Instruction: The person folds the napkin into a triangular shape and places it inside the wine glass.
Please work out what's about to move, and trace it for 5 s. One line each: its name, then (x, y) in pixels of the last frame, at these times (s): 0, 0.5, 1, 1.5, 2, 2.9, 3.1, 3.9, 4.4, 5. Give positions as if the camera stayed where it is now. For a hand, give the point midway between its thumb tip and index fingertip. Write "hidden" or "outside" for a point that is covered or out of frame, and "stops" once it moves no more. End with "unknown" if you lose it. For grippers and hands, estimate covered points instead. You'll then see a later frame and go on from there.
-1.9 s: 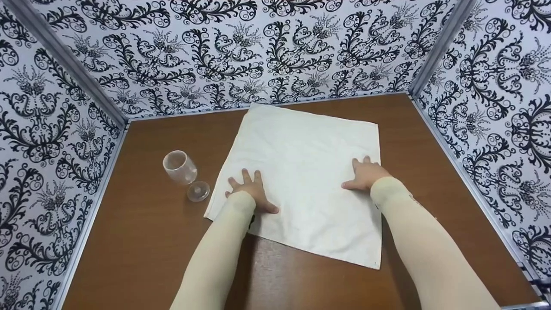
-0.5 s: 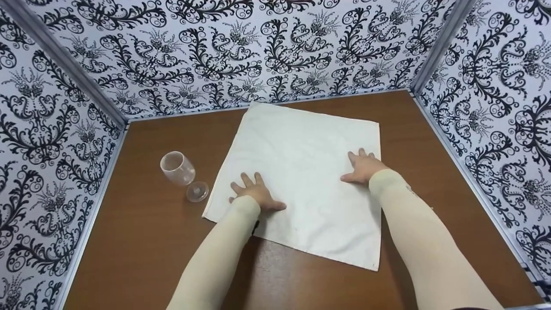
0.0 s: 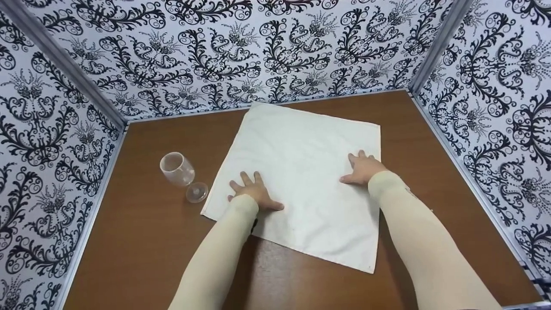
right hand: (346, 168) (346, 170) (347, 171) (348, 166) (349, 168) (351, 171) (352, 178) (354, 167) (353, 167) (360, 163)

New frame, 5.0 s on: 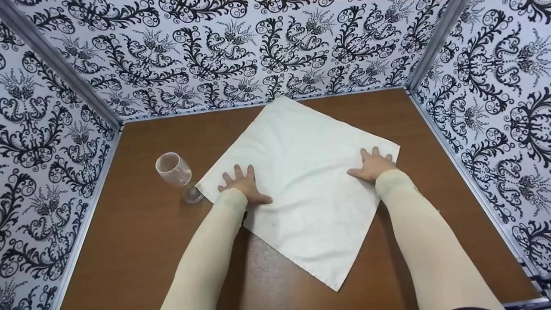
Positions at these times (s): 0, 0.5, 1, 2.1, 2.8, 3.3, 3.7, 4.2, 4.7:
right hand: (358, 162) (358, 163) (359, 163) (361, 164) (361, 165) (353, 172) (346, 198) (351, 205) (351, 202)

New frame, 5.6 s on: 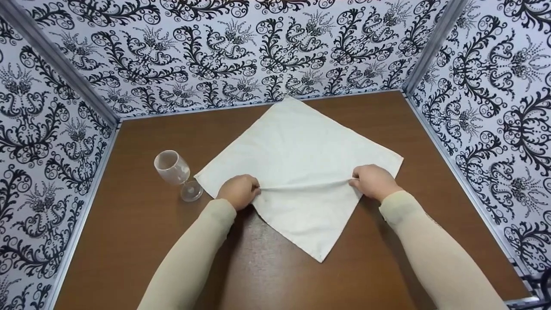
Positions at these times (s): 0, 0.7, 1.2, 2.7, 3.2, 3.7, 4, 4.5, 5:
white cloth napkin: (300, 171) (299, 171) (299, 170) (298, 163) stops
left hand: (261, 194) (265, 208) (259, 203) (266, 195) (263, 197) (261, 183) (263, 176) (273, 194) (272, 190)
right hand: (355, 185) (360, 194) (358, 192) (344, 190) (345, 191) (343, 176) (339, 170) (332, 181) (330, 192)

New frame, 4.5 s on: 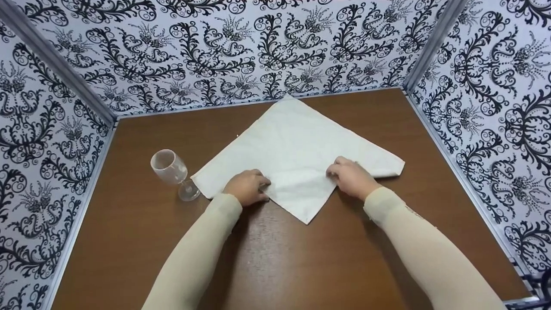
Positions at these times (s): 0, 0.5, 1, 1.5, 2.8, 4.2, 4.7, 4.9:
left hand: (272, 193) (271, 189) (270, 186) (285, 187) (281, 176) (290, 177) (288, 182) (288, 183)
right hand: (332, 180) (330, 191) (329, 190) (327, 192) (325, 171) (311, 172) (318, 180) (319, 180)

